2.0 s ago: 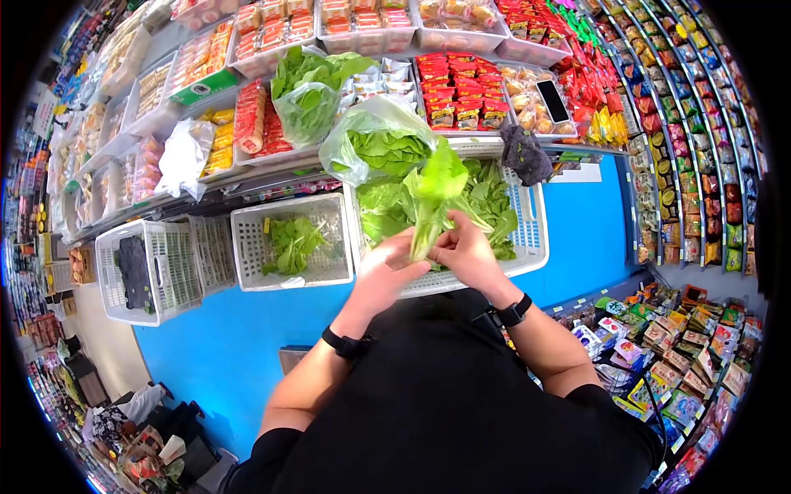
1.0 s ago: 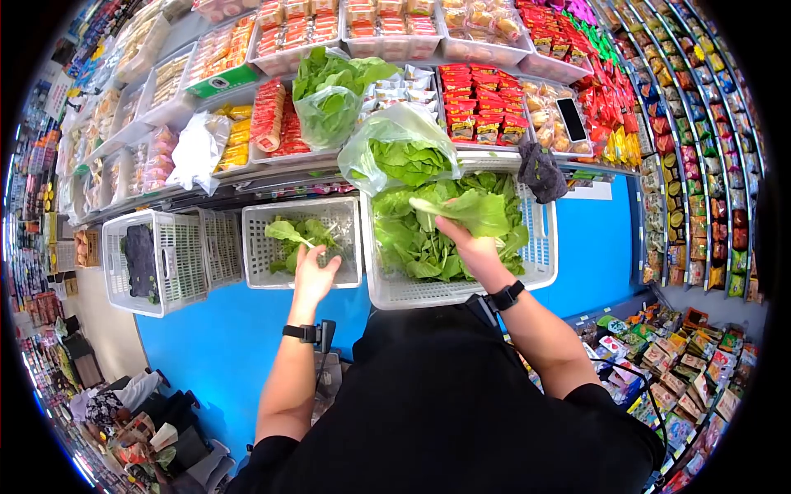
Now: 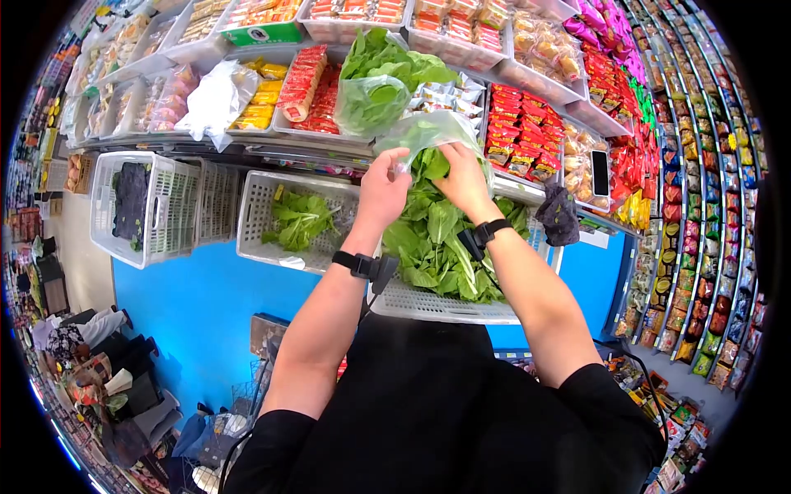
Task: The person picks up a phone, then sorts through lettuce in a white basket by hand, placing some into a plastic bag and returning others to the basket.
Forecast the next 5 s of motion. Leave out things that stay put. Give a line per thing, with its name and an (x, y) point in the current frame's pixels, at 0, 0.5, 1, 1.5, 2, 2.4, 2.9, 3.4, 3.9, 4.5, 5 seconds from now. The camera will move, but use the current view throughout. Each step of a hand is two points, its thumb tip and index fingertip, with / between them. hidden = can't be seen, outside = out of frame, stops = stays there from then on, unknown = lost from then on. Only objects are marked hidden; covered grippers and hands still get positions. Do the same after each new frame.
pale green head of lettuce: hidden (453, 224) (461, 246) (472, 242) (497, 252) (525, 254) (537, 247) (530, 249) (463, 229) (457, 216) (499, 243)
narrow lettuce leaf: hidden hidden hidden hidden hidden hidden hidden hidden (587, 266) (543, 261) (423, 244)
left hand: (406, 173)/(405, 150) (395, 199)/(386, 175) (387, 273)/(368, 259) (381, 267)/(365, 262) (476, 296)/(471, 288) (528, 294)/(525, 288) (540, 298)/(529, 282) (536, 301)/(528, 290) (509, 279)/(500, 261) (465, 286)/(469, 273) (439, 277)/(437, 257)
right hand: (443, 170)/(438, 143) (467, 192)/(466, 173) (470, 273)/(480, 270) (500, 253)/(495, 256) (533, 273)/(529, 287) (527, 295)/(512, 296) (542, 297)/(533, 290) (544, 298)/(538, 293) (533, 280)/(524, 275) (484, 266)/(481, 256) (450, 263)/(451, 245)

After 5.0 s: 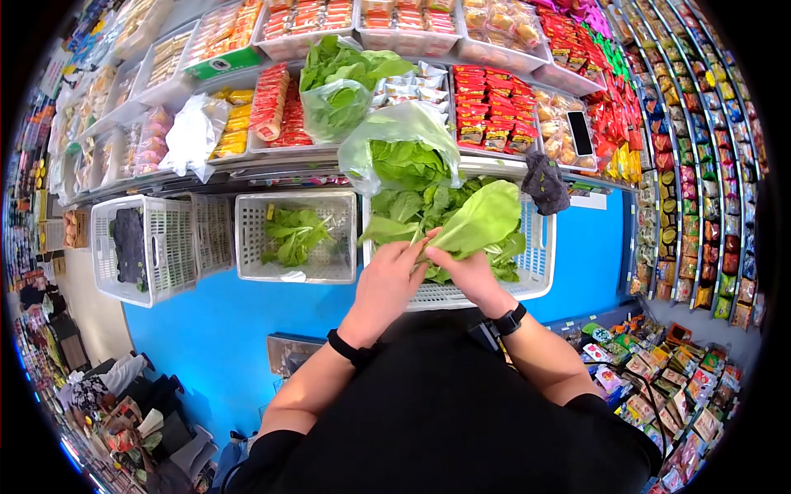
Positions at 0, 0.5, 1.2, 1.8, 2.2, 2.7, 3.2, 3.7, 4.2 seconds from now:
clear plastic bag of lettuce: (399, 147) (399, 147) (399, 147) (403, 138) (400, 141) (411, 146) (415, 145) (432, 116) (418, 125)
pale green head of lettuce: (478, 219) (474, 213) (461, 194) (403, 153) (400, 156) hidden hidden hidden hidden
narrow lettuce leaf: (389, 231) (297, 212) (297, 212) hidden hidden hidden hidden hidden hidden
left hand: (424, 263)/(417, 244) (320, 247)/(301, 226) (367, 156)/(350, 139) (381, 113)/(381, 112) (383, 119)/(378, 114) (392, 145)/(385, 142) (342, 159)/(340, 160) (361, 57)/(371, 64) (400, 160)/(390, 158)
right hand: (432, 247)/(431, 230) (429, 234)/(429, 220) (447, 197)/(444, 179) (421, 166)/(410, 136) (422, 154)/(409, 134) (463, 166)/(464, 158) (490, 134)/(493, 126) (511, 90)/(514, 80) (473, 141)/(476, 128)

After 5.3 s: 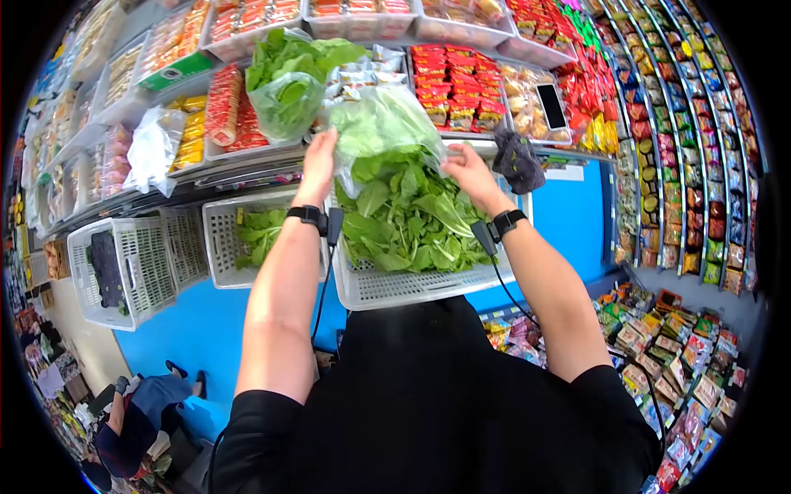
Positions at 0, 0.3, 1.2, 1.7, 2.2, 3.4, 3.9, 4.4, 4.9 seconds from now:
large head of lettuce: hidden hidden hidden hidden hidden (388, 242) (430, 230) (437, 236) (444, 223)
left hand: (332, 128)/(338, 126) (306, 121)/(327, 123) (339, 271)/(330, 267) (338, 274)/(334, 274) (339, 275)/(334, 275) (338, 276)/(330, 276) (341, 275)/(334, 276) (340, 275)/(334, 278) (426, 270)/(419, 267)
right hand: (444, 163)/(448, 146) (486, 174)/(487, 167) (387, 241)/(380, 239) (427, 229)/(418, 224) (357, 260)/(352, 254) (401, 231)/(397, 211) (451, 204)/(450, 202) (465, 225)/(463, 221) (477, 227)/(466, 221)

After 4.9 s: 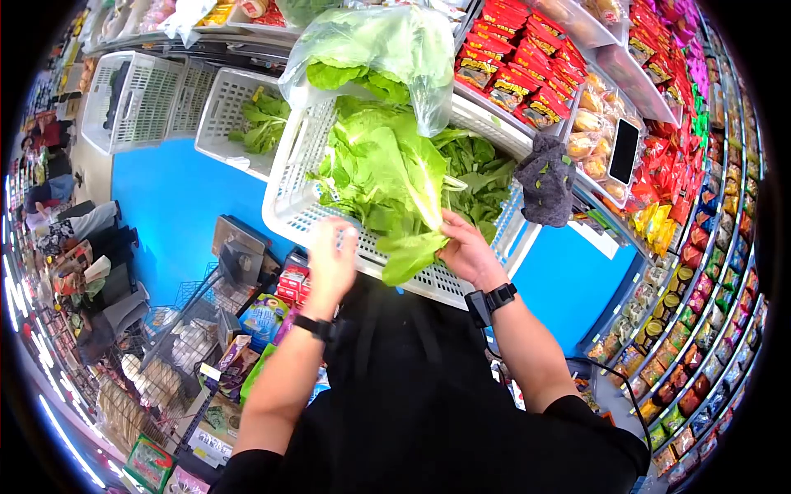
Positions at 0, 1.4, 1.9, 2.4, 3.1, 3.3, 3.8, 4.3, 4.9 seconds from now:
large head of lettuce: (410, 191) (479, 170) (473, 169) (503, 194) (487, 188) (484, 188) (443, 182) (415, 158) (461, 168)
left hand: (352, 230)/(348, 223) (454, 265)/(450, 241) (464, 287)/(459, 272) (472, 305)/(487, 307) (446, 301)/(436, 244) (443, 303)/(456, 247) (378, 251)/(369, 218) (312, 227)/(298, 191) (289, 82)/(277, 70)
right hand: (445, 220)/(440, 206) (480, 261)/(476, 239) (474, 254)/(464, 234) (478, 256)/(467, 229) (460, 272)/(450, 234) (443, 271)/(437, 233) (393, 284)/(396, 228) (416, 205)/(428, 146) (412, 184)/(436, 159)

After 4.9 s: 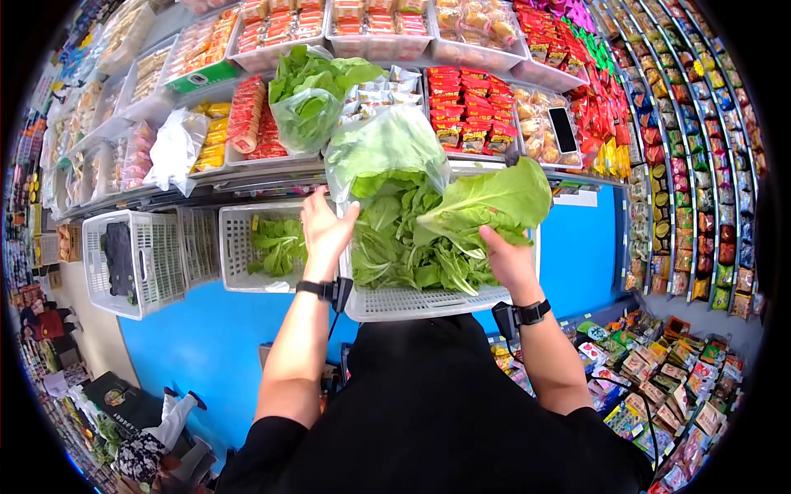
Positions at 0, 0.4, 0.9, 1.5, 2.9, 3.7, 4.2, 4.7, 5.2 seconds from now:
clear plastic bag of lettuce: (384, 153) (384, 147) (375, 149) (373, 146) (381, 170) stops
large head of lettuce: (489, 207) (391, 228) (377, 185) (386, 166) (378, 171) stops
round lettuce leaf: hidden hidden hidden hidden (400, 271) (387, 274) (386, 241) (392, 211) (392, 211)
long-stemmed lettuce leaf: hidden hidden hidden hidden (431, 222) (430, 242) (419, 236) hidden hidden
slender head of lettuce: hidden hidden hidden hidden hidden hidden (443, 217) (436, 221) (403, 233)
left hand: (349, 199)/(332, 193) (343, 170)/(349, 167) (330, 179)/(339, 161) (358, 186)/(362, 167) (354, 276)/(336, 255) (376, 278)/(378, 262) (371, 280)/(386, 263) (398, 281)/(402, 269) (423, 275)/(421, 252)
right hand: (480, 229)/(481, 210) (423, 232)/(401, 205) (412, 179)/(386, 151) (400, 155)/(390, 141) (407, 257)/(399, 248) (435, 239)/(429, 228) (436, 255)/(418, 234) (460, 234)/(463, 228) (437, 276)/(435, 262)

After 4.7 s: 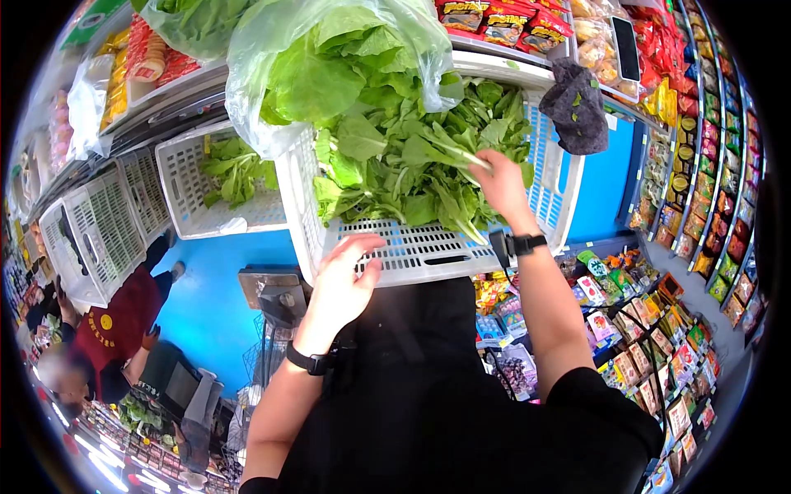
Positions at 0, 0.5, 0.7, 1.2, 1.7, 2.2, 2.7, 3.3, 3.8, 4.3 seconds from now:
slender head of lettuce: (439, 147) (363, 220) (354, 219) (342, 207) (334, 196) (356, 218) (338, 194) stops
left hand: (373, 258)/(380, 238) (413, 259)/(412, 212) (404, 267)/(409, 214) (401, 256)/(392, 221) (393, 250)/(382, 215) (387, 248)/(380, 235) (392, 253)/(373, 222) (414, 254)/(426, 236) (396, 248)/(402, 230) (390, 242)/(383, 202)
right hand: (474, 165)/(478, 155) (437, 259)/(436, 244) (424, 274)/(429, 257) (442, 234)/(429, 236) (426, 235)/(417, 232) (479, 103)/(476, 93) (464, 115)/(465, 109) (440, 242)/(445, 221) (450, 231)/(455, 226) (451, 231)/(457, 224)

